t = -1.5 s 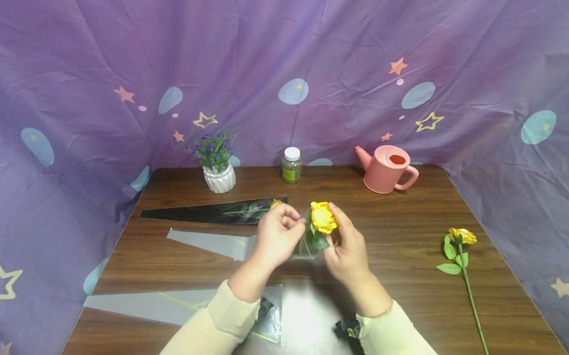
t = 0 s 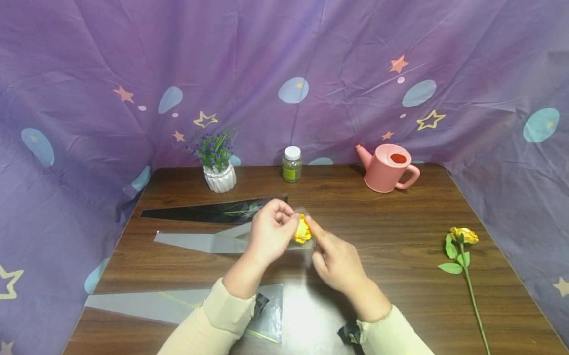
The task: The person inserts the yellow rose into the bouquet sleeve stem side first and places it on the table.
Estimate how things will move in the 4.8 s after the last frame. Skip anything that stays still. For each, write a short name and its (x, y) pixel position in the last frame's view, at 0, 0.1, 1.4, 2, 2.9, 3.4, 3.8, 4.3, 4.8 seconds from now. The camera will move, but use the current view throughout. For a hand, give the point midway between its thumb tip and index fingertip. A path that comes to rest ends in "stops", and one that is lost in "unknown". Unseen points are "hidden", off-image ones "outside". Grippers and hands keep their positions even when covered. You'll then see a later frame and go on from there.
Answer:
yellow rose with leafy stem: (302, 231) (303, 232) (288, 240) (282, 239) stops
gray translucent bouquet sleeve: (231, 241) (231, 241) (221, 238) (216, 241) stops
gray translucent bouquet sleeve: (182, 307) (182, 307) (182, 307) (182, 307) (182, 307) (190, 304) (192, 304) (196, 306) (209, 297)
left hand: (303, 215) (303, 215) (292, 222) (288, 236) (287, 284) (286, 297) (291, 295) (296, 286) (301, 270)
right hand: (322, 232) (324, 229) (306, 232) (304, 240) (320, 259) (319, 271) (301, 301) (301, 297) (306, 290)

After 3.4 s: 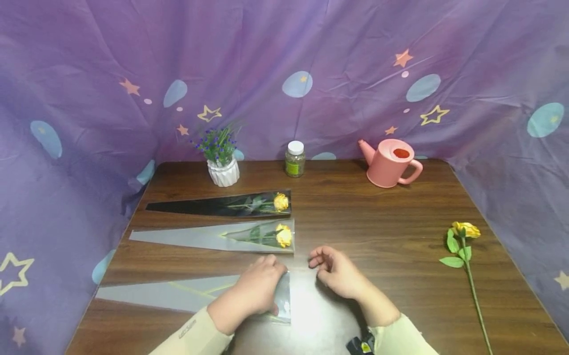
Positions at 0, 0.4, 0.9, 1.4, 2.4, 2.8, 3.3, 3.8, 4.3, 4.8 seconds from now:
gray translucent bouquet sleeve: (196, 295) (198, 294) (201, 296) (215, 287) (214, 288) (216, 286) (221, 280) (221, 278) stops
left hand: (289, 290) (294, 287) (299, 278) (305, 263) (293, 266) (300, 273) (296, 274) (299, 274) stops
right hand: (321, 264) (304, 293) (304, 290) (309, 282) (310, 275) (310, 281) (311, 277) (407, 226) (477, 251) (471, 269)

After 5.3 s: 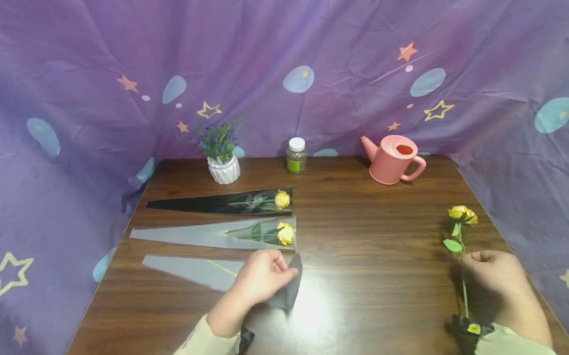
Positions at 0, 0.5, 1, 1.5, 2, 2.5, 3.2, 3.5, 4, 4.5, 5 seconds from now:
yellow rose with leafy stem: (461, 217) (442, 180) (440, 194) (425, 199) (381, 204) (354, 218) (355, 231) (360, 233) (357, 226) (356, 228) (345, 224)
gray translucent bouquet sleeve: (223, 274) (224, 274) (224, 274) (224, 274) (228, 274) (229, 275) (228, 276) (228, 276) (228, 281) (226, 283) (225, 289)
left hand: (300, 270) (299, 269) (299, 262) (300, 260) (299, 256) (302, 255) (300, 251) stops
right hand: (467, 254) (428, 234) (385, 232) (364, 237) (340, 237) (326, 247) (318, 247) (321, 248) (325, 239) (343, 232) (335, 236)

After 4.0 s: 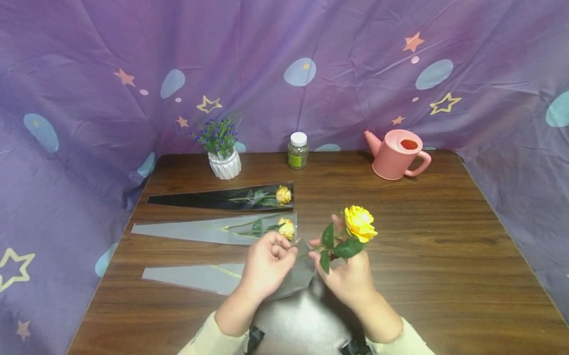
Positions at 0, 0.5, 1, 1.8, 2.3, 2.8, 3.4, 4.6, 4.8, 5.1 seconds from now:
yellow rose with leafy stem: (358, 225) (358, 228) (346, 223) (344, 225) (337, 223) (343, 226) (334, 234) (311, 247) (307, 249) (304, 252)
gray translucent bouquet sleeve: (228, 278) (226, 280) (225, 286) (225, 286) (223, 284) (221, 281) (220, 278) (220, 274) (220, 273) (219, 269)
right hand: (326, 236) (344, 229) (336, 234) (351, 224) (349, 227) (351, 225) (343, 234) (325, 254) (322, 257) (319, 259)

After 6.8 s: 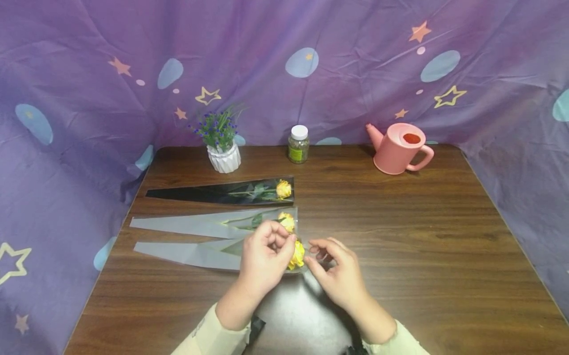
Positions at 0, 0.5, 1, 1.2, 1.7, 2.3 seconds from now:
yellow rose with leafy stem: (296, 255) (299, 261) (292, 265) (288, 261) (286, 264) hidden
gray translucent bouquet sleeve: (220, 255) (221, 257) (216, 258) (212, 257) (209, 261) hidden
left hand: (299, 236) (302, 247) (284, 254) (276, 256) (265, 264) unknown
right hand: (315, 249) (315, 252) (311, 256) (309, 259) (300, 275) unknown

